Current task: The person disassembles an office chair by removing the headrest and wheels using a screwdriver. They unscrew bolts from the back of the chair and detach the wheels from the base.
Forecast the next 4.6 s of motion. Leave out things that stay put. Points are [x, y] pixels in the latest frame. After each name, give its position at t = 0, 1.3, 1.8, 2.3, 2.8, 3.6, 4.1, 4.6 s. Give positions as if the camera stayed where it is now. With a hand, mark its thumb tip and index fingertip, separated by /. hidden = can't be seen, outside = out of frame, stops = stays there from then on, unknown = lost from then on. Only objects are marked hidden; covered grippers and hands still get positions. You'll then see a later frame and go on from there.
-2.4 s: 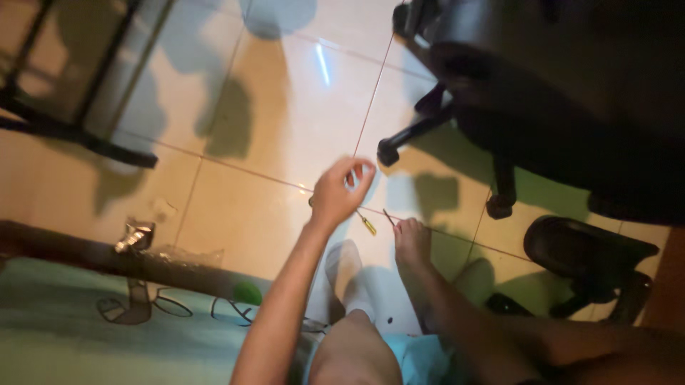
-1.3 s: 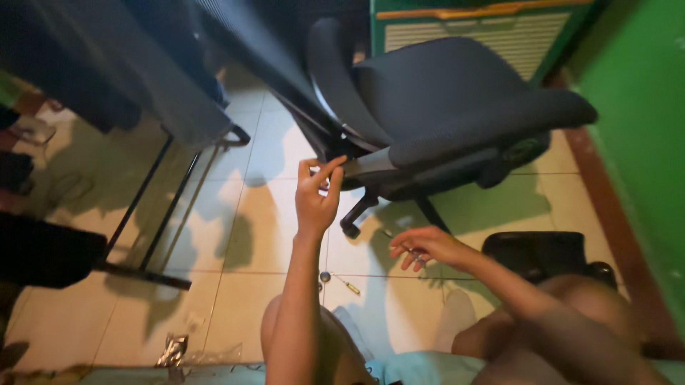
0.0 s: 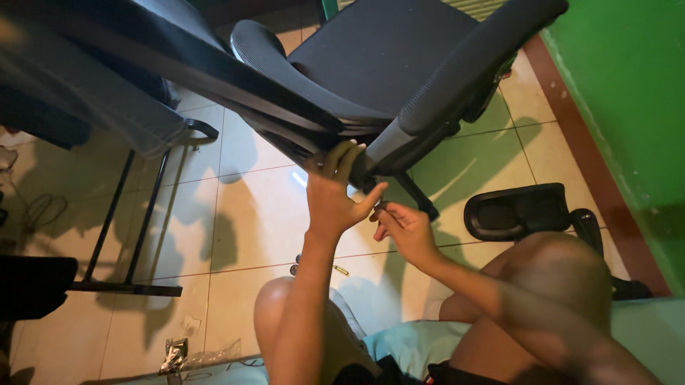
metal hex key: [381, 206] hidden hidden hidden hidden [394, 170] [386, 171] [383, 172]
left hand: [384, 187]/[360, 147] [385, 182]/[358, 141] [379, 185]/[355, 143] [380, 184]/[355, 146] [379, 180]/[353, 144] [369, 181]/[346, 144] stops
right hand: [380, 214]/[373, 216] [374, 210]/[369, 214] [364, 210]/[359, 213] [350, 206]/[346, 198] [352, 212]/[346, 203] [407, 152]/[401, 153] [389, 170]/[396, 161] [388, 172]/[395, 162]

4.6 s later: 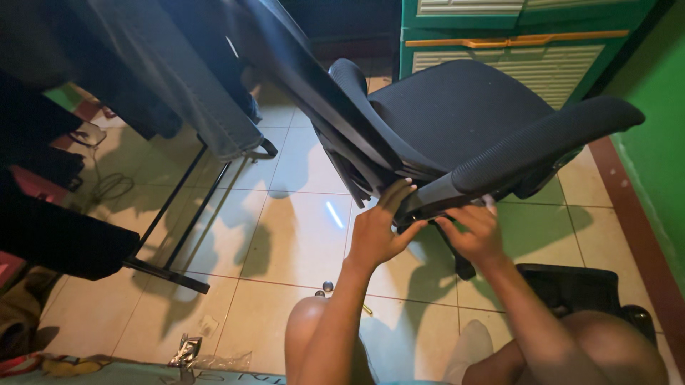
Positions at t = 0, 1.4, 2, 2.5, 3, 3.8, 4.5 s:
metal hex key: [433, 218] [441, 216] [425, 218] hidden hidden [456, 210] [450, 219]
left hand: [424, 224]/[411, 185] [420, 222]/[418, 185] [419, 222]/[419, 186] [420, 222]/[422, 183] [422, 226]/[425, 186] [420, 220]/[429, 216] [423, 223]/[431, 218]
right hand: [438, 220]/[447, 212] [444, 219]/[453, 212] [424, 225]/[430, 217] [431, 223]/[433, 216] [448, 228]/[438, 216] [480, 207]/[479, 202] [466, 223]/[469, 225]

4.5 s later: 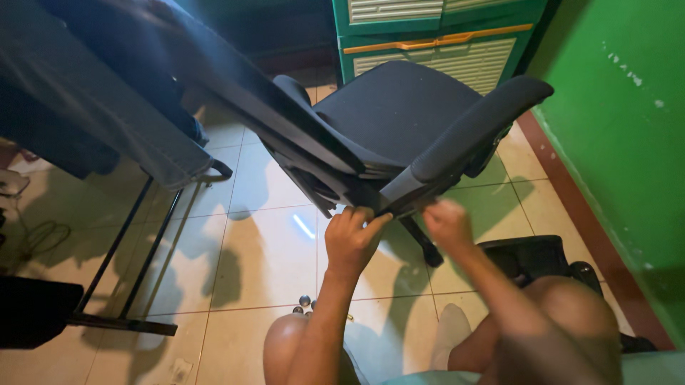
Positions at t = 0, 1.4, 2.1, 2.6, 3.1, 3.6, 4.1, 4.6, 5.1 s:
metal hex key: [409, 213] [382, 240] [374, 242] [359, 251] [377, 234] [375, 235] [358, 253] [360, 234] [361, 227]
left hand: [382, 222]/[388, 216] [366, 263]/[370, 269] [355, 261]/[360, 260] [349, 228]/[354, 219] [381, 224]/[374, 196] [380, 224]/[374, 193] [372, 224]/[369, 201] [369, 225]/[369, 199] [300, 250]/[331, 245]
right hand: [424, 215]/[427, 216] [401, 223]/[389, 231] [402, 217]/[393, 227] [401, 216]/[392, 224] [402, 215]/[392, 224] [399, 214]/[391, 225] [396, 215]/[388, 225] [394, 214]/[387, 223] [396, 210]/[388, 219]

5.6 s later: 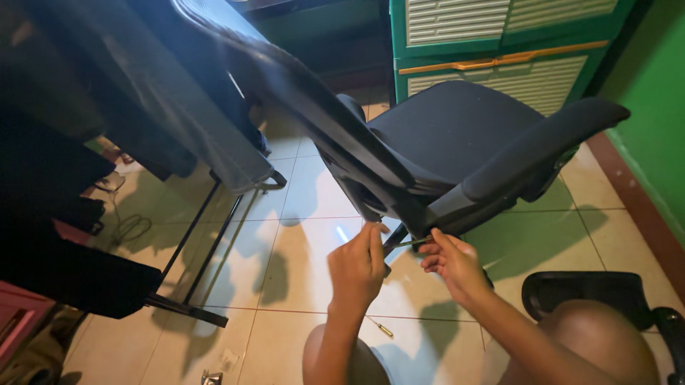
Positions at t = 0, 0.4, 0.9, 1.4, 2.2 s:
metal hex key: [407, 243] [405, 249] [413, 259] [415, 249] hidden
left hand: [380, 233]/[385, 244] [377, 247]/[379, 270] [401, 258]/[393, 271] [419, 254]/[406, 249] [439, 241]/[414, 205]
right hand: [437, 233]/[428, 241] [437, 231]/[429, 239] [433, 234]/[426, 237] [427, 234]/[420, 240] [389, 284]/[385, 282]

